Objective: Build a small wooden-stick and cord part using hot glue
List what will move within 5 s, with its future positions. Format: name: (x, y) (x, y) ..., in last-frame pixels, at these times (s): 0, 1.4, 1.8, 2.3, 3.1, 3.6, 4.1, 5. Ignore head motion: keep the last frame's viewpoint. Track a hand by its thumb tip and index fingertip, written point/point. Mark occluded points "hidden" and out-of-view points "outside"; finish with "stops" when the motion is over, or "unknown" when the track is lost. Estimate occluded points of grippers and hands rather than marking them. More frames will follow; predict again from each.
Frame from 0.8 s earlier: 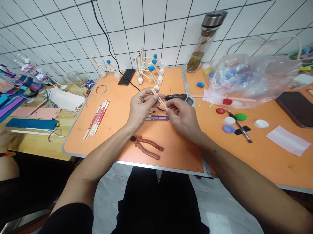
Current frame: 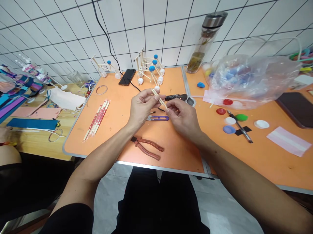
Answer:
long wooden stick: (163, 103) (163, 104) (163, 105) (162, 103) (166, 102) (164, 104) (164, 105) (166, 116)
short wooden stick: (157, 97) (157, 98) (146, 93) (156, 97) (163, 100) (160, 101) (161, 103) hidden
left hand: (165, 93)/(159, 93) (162, 93)/(156, 95) (150, 87)/(145, 91) (162, 93)/(156, 95) (167, 91)/(161, 98) (160, 91)/(154, 99) (160, 96)/(154, 100) (172, 119)/(164, 125)
right hand: (166, 110)/(166, 110) (162, 107)/(162, 107) (172, 93)/(170, 102) (161, 105)/(164, 107) (161, 105)/(167, 110) (160, 107)/(166, 113) (161, 109)/(168, 115) (170, 115)/(172, 122)

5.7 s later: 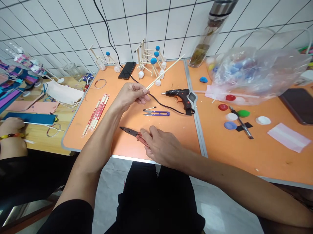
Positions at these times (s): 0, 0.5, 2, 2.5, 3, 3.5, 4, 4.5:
red-handled pliers: (138, 136) (174, 91) (170, 87) (168, 89) stops
long wooden stick: (165, 72) (148, 51) (177, 71) (177, 72) stops
short wooden stick: (149, 86) (137, 75) (158, 88) stops
left hand: (155, 88)/(146, 92) (142, 78)/(138, 82) (160, 92)/(157, 96) (159, 93)/(156, 97) stops
right hand: (147, 144)/(143, 137) (164, 101)/(163, 106) (169, 102)/(165, 98) (170, 102)/(165, 98) stops

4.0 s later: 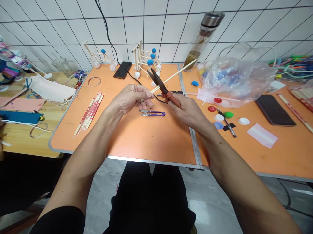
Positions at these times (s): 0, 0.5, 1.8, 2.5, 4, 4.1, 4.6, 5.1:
red-handled pliers: (165, 91) (165, 92) (167, 98) (169, 107) (193, 82) (191, 83) (182, 76) (183, 79)
long wooden stick: (174, 75) (174, 76) (175, 84) (172, 98) (160, 86) stops
short wooden stick: (155, 90) (155, 90) (156, 95) (158, 104) (144, 84) (143, 85) (141, 87) (148, 87)
left hand: (156, 95)/(152, 98) (156, 96)/(152, 99) (154, 100)/(153, 103) (156, 109)/(156, 110) (146, 87)/(145, 90) (145, 88)/(144, 91) (142, 90)/(143, 92) (151, 89)/(148, 94)
right hand: (168, 103)/(161, 98) (168, 102)/(161, 98) (165, 108)/(165, 109) (166, 117)/(174, 119) (187, 91)/(191, 92) (186, 91)/(190, 91) (179, 84)/(183, 82) (167, 80)/(166, 76)

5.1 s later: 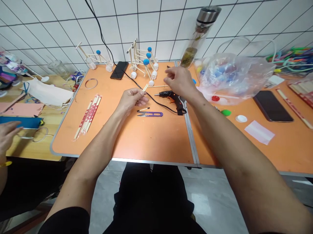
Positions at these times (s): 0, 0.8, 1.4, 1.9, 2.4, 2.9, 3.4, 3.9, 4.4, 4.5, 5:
short wooden stick: (145, 88) hidden hidden (151, 98) (139, 89) (144, 91) (144, 92) (142, 95) stops
short wooden stick: (146, 88) (155, 101) (155, 101) (154, 96) (153, 90) (149, 94) (147, 98) stops
left hand: (148, 90)/(145, 95) (146, 96)/(148, 98) (147, 96)/(149, 98) (155, 99)/(150, 103) (145, 87)/(139, 94) (151, 87)/(146, 95) (150, 88)/(148, 93) (147, 88)/(144, 93) (147, 87)/(142, 93) (146, 87)/(142, 93) (147, 90)/(145, 94)
right hand: (163, 80)/(162, 75) (156, 98)/(155, 100) (155, 100)/(156, 103) (150, 93)/(158, 94) (154, 90)/(159, 94) (145, 94)/(152, 99) (143, 101)/(147, 105) (142, 106)/(147, 104) (149, 105)/(146, 104) stops

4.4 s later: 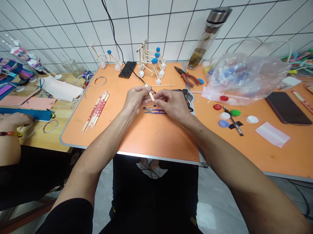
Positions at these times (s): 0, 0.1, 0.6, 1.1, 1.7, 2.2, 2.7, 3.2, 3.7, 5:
purple thread snips: (157, 112) (157, 112) (157, 112) (157, 112) (157, 112) (155, 112) (157, 118) stops
short wooden stick: (149, 92) (149, 92) (150, 92) (159, 104) (158, 100) (142, 88) (144, 89) (150, 91) (152, 91) (147, 90)
short wooden stick: (151, 94) (151, 94) (152, 95) (160, 105) (159, 102) (144, 89) (146, 90) (153, 95) (155, 94) (156, 92)
left hand: (155, 84)/(150, 90) (154, 84)/(150, 90) (155, 87)/(152, 90) (169, 99)/(162, 102) (165, 94)/(159, 96) (147, 82)/(142, 86) (150, 83)/(144, 87) (157, 87)/(152, 92) (159, 88)/(155, 92) (151, 82)/(147, 88)
right hand: (156, 102)/(153, 101) (156, 103)/(152, 101) (155, 101)/(154, 101) (157, 89)/(159, 92) (163, 83)/(164, 89) (163, 115)/(164, 115) (160, 104)/(156, 105) (153, 100)/(154, 104) (154, 98)/(157, 103) (161, 99)/(162, 102)

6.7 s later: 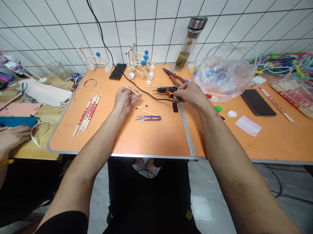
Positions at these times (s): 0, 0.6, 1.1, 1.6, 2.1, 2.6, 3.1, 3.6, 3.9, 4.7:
black hot glue gun: (170, 90) (176, 71) (167, 74) (160, 79) stops
short wooden stick: (132, 90) (133, 90) (139, 88) (141, 87) (142, 87) stops
left hand: (134, 83)/(129, 89) (135, 85)/(132, 88) (140, 88)/(139, 88) (143, 88)/(143, 89) (147, 89)/(144, 89) stops
right hand: (173, 96)/(178, 94) (172, 72)/(177, 80) (169, 68)/(166, 84) (158, 86)/(159, 87) (160, 85)/(158, 86) (160, 83)/(160, 87) (160, 83)/(160, 86) stops

